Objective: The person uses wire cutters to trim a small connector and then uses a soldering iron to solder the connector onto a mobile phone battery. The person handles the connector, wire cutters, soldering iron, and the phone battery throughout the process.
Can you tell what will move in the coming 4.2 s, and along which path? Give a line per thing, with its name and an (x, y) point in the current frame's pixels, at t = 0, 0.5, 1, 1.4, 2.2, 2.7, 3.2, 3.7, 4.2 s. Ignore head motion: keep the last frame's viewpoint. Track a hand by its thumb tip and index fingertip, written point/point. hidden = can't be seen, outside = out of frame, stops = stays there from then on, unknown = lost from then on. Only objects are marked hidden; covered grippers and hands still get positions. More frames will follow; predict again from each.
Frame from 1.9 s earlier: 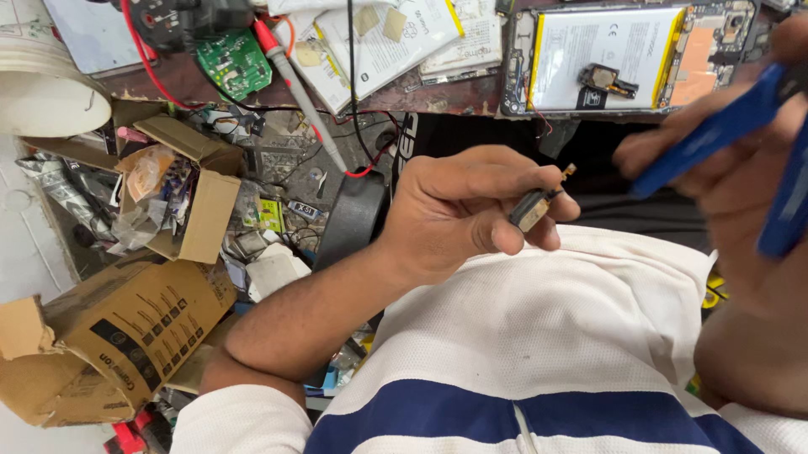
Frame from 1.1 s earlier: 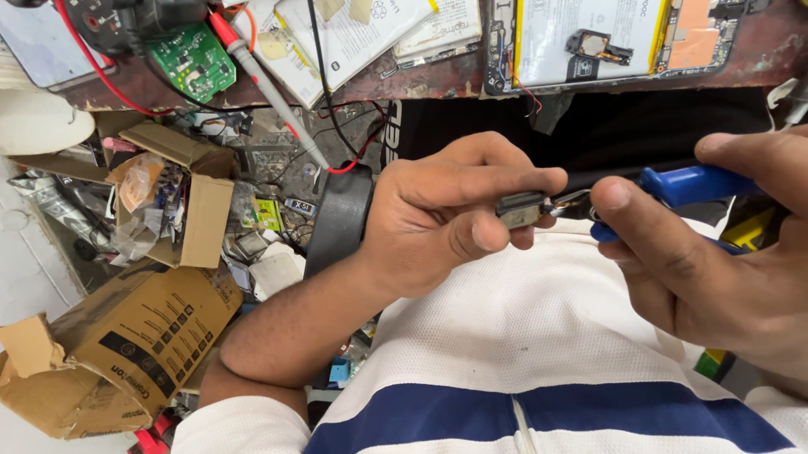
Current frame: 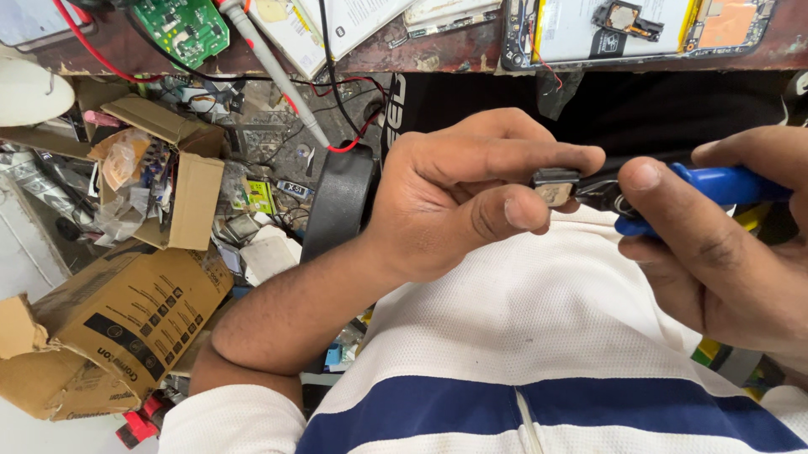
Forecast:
small black connector module with gold flex cable: (555, 187) (562, 193) (570, 179) (573, 177) (573, 197) (572, 206) (577, 208) (565, 217) (574, 174)
blue-handled wire cutters: (669, 195) (682, 202) (678, 194) (686, 189) (676, 197) (671, 203) (671, 203) (649, 208) (639, 248)
left hand: (528, 223)/(568, 173) (541, 232)/(574, 180) (557, 222)/(581, 168) (567, 217)/(580, 163) (573, 243)/(585, 179) (568, 245)/(581, 182) (576, 236)/(596, 175) (579, 239)/(588, 179) (562, 202)/(570, 155)
right hand: (623, 257)/(626, 185) (633, 252)/(636, 184) (618, 246)/(643, 157) (626, 229)/(652, 146) (611, 237)/(637, 155) (600, 235)/(622, 152) (600, 241)/(628, 160) (590, 237)/(613, 154) (614, 255)/(604, 206)

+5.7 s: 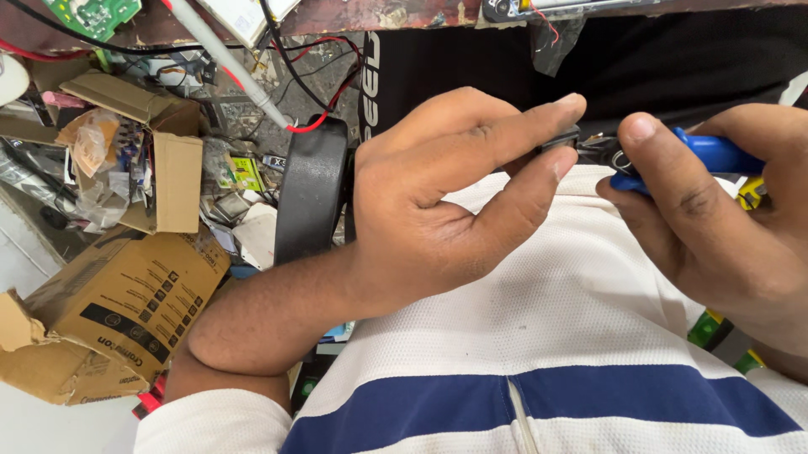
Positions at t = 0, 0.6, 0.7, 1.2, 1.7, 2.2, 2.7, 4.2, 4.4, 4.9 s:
blue-handled wire cutters: (669, 159) (674, 161) (670, 159) (668, 170) (691, 177) (642, 191) (665, 166) (672, 145) (651, 152) (648, 152)
left hand: (562, 161)/(563, 109) (559, 158)/(567, 111) (560, 158)/(565, 114) (566, 160)/(577, 120) (564, 155)/(579, 116) (554, 145)/(561, 106) (555, 164)/(568, 114) (552, 153)/(551, 107) (548, 168)/(540, 134) (549, 165)/(537, 139)
right hand: (608, 206)/(622, 134) (613, 204)/(635, 135) (613, 204)/(632, 134) (608, 215)/(629, 143) (622, 230)/(649, 155) (606, 224)/(616, 166) (610, 196)/(657, 133) (613, 176)/(636, 107) (602, 178)/(622, 113) (591, 173)/(612, 107)

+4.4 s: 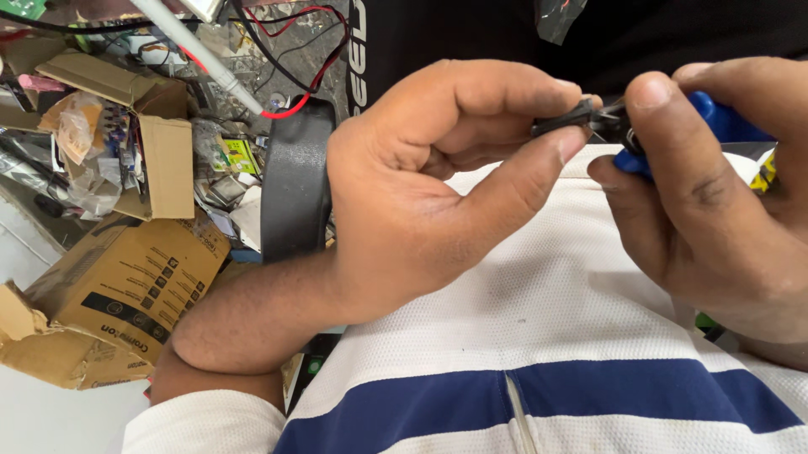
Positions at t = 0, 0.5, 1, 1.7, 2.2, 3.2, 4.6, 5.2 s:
small black connector module with gold flex cable: (564, 120) (561, 123) (559, 121) (561, 125) (560, 136) (576, 158) hidden (567, 163)
blue-handled wire cutters: (669, 132) (666, 133) (660, 132) (659, 132) (652, 138) (664, 149) (653, 159) (640, 161)
left hand: (553, 155)/(545, 116) (555, 152)/(542, 122) (552, 148)/(540, 119) (554, 156)/(544, 127) (556, 163)/(540, 130) (564, 168)/(572, 127) (558, 165)/(587, 133) (549, 155)/(592, 126)
right hand: (613, 161)/(638, 89) (601, 157)/(628, 83) (596, 152)/(621, 77) (597, 152)/(618, 79) (589, 154)/(604, 94) (597, 177)/(599, 117) (595, 193)/(593, 135) (588, 190)/(597, 127)

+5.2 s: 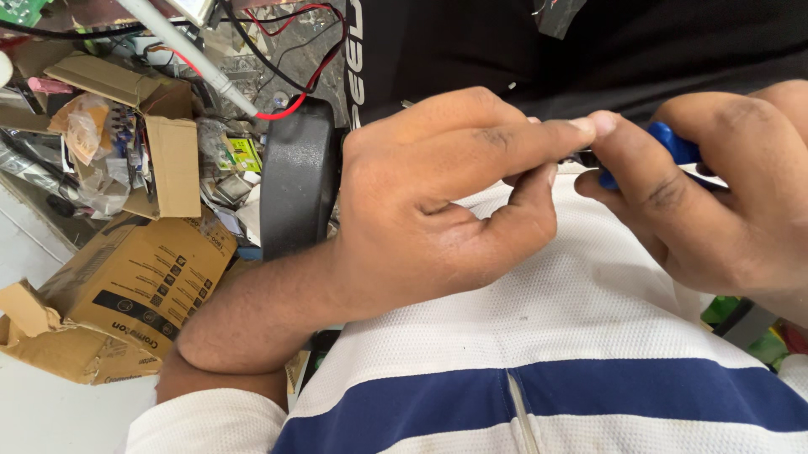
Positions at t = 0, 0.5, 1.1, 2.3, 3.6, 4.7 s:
blue-handled wire cutters: (641, 156) (649, 142) (643, 145) (649, 156) (659, 165) (692, 177)
left hand: (545, 152)/(586, 123) (538, 152)/(580, 100) (532, 159)/(594, 117) (586, 181)/(593, 114) (571, 200)/(603, 133) (576, 178)/(597, 141)
right hand: (589, 186)/(596, 122) (591, 197)/(595, 108) (583, 190)/(598, 114) (592, 190)/(617, 121) (658, 188)/(661, 136) (613, 202)/(690, 140)

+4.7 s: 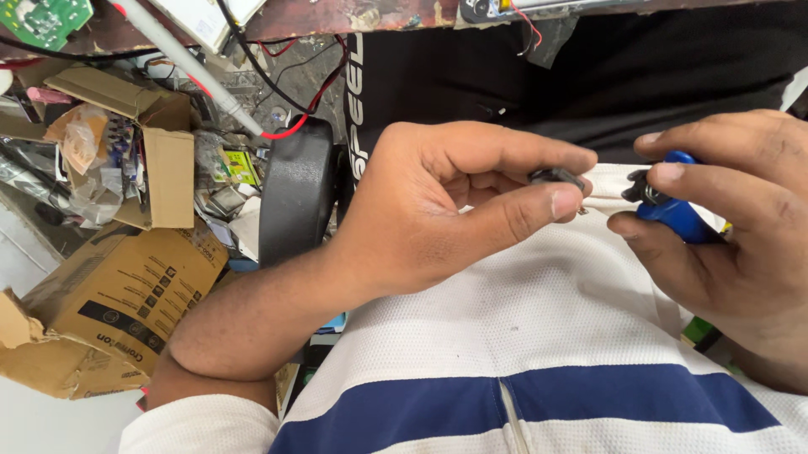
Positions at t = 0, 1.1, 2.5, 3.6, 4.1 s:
small black connector module with gold flex cable: (558, 178) (574, 119) (554, 155) (551, 158) (548, 160)
blue-handled wire cutters: (667, 202) (690, 149) (635, 145) (627, 144) (615, 145)
left hand: (559, 202)/(579, 167) (555, 146)/(565, 107) (556, 170)/(572, 124) stops
right hand: (596, 223)/(663, 169) (609, 144)/(689, 93) (564, 176)/(602, 105) (560, 181)/(597, 108) (559, 165)/(583, 98)

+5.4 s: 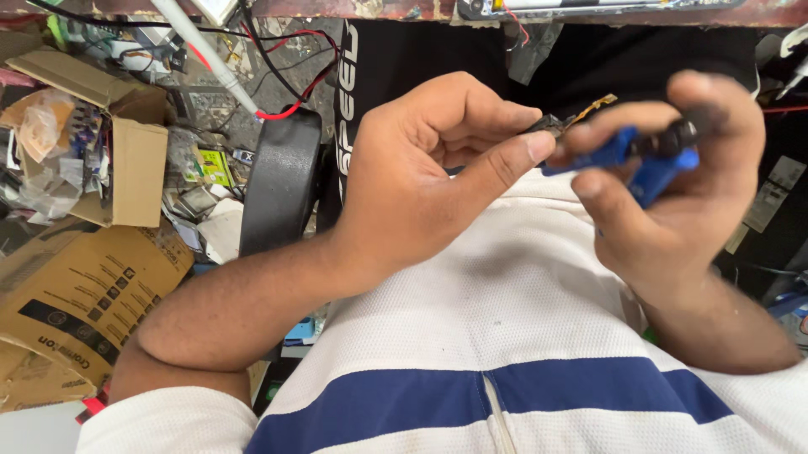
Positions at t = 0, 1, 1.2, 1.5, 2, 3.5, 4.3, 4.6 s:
small black connector module with gold flex cable: (545, 127) (541, 148) (536, 180) (525, 213) (526, 229) (512, 280) (507, 266) (508, 270)
blue-handled wire cutters: (644, 151) (593, 152) (560, 213) (598, 238) (568, 257) (566, 281) (558, 270) (559, 271)
left hand: (540, 148)/(531, 139) (523, 172)/(537, 137) (517, 198)/(522, 166) (513, 227)/(513, 198) (517, 233)/(517, 209) (512, 301)/(513, 264) (511, 284)/(509, 241) (510, 290)/(509, 249)
right hand: (576, 169)/(664, 89) (616, 135)/(566, 117) (547, 203)/(506, 193) (596, 264)/(580, 202) (548, 288)/(547, 218) (512, 319)/(548, 249) (523, 318)/(538, 233) (520, 316)/(542, 225)

